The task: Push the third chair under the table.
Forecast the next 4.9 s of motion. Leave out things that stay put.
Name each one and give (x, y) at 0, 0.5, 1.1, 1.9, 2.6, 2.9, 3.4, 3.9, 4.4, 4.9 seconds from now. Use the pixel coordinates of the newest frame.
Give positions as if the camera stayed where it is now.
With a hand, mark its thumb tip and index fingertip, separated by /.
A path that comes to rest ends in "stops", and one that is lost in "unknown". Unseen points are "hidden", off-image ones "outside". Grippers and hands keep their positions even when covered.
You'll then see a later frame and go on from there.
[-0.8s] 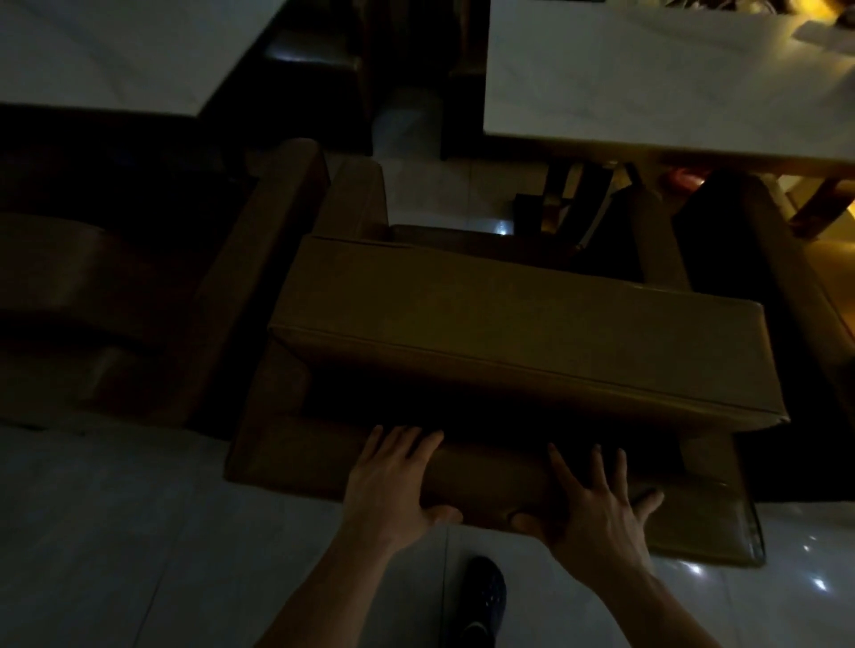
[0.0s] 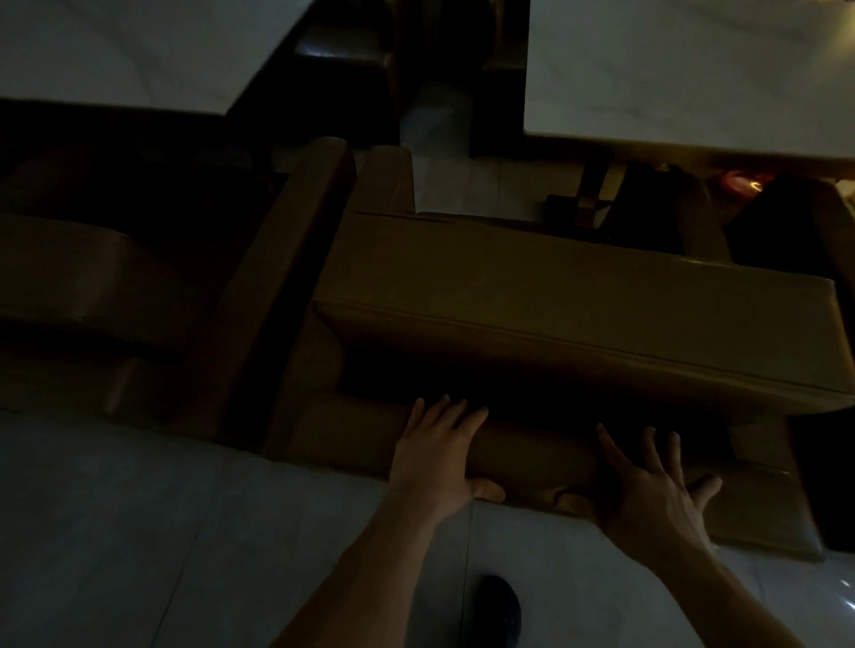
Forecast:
brown leather armchair: (568, 314) (569, 303) (541, 320) (534, 302) stops
brown leather armchair: (818, 240) (818, 240) (818, 240) (818, 240) (818, 240) (818, 240) (818, 240) (818, 240) (818, 240) outside
left hand: (508, 489)/(486, 399) (511, 470)/(486, 384) (511, 466)/(487, 383) (575, 459)/(541, 376) outside unknown
right hand: (566, 493)/(603, 420) (565, 474)/(602, 403) (562, 468)/(601, 403) (661, 494)/(697, 427) outside unknown

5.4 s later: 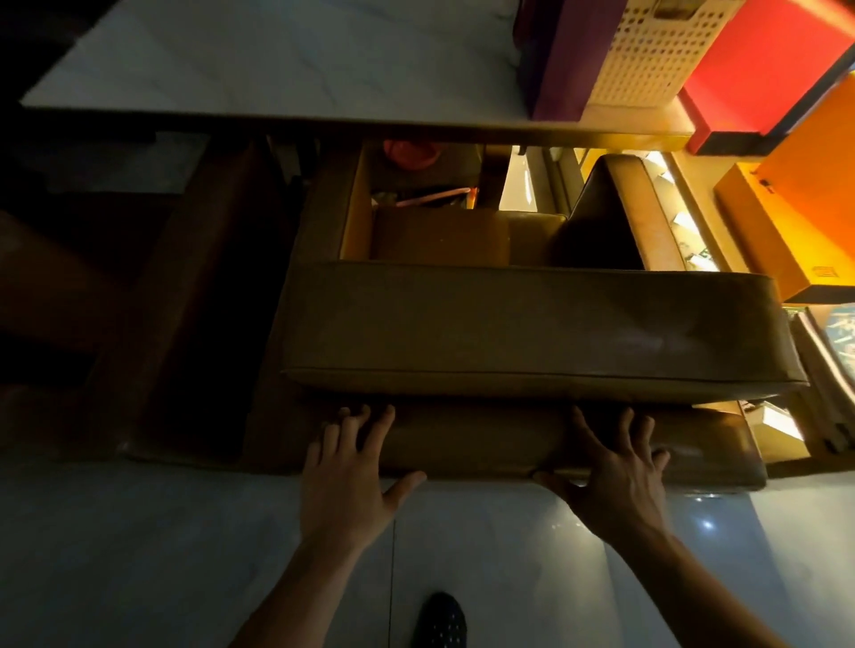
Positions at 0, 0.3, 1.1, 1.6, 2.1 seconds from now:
brown leather armchair: (534, 327) (519, 361) (499, 367) (487, 312) (483, 314)
left hand: (424, 468)/(385, 409) (391, 521)/(352, 454) (357, 524)/(323, 451) (356, 441)/(324, 381) (354, 443)/(326, 381)
right hand: (539, 465)/(576, 407) (515, 519)/(551, 462) (479, 520)/(520, 466) (473, 440)/(513, 390) (471, 441)/(510, 380)

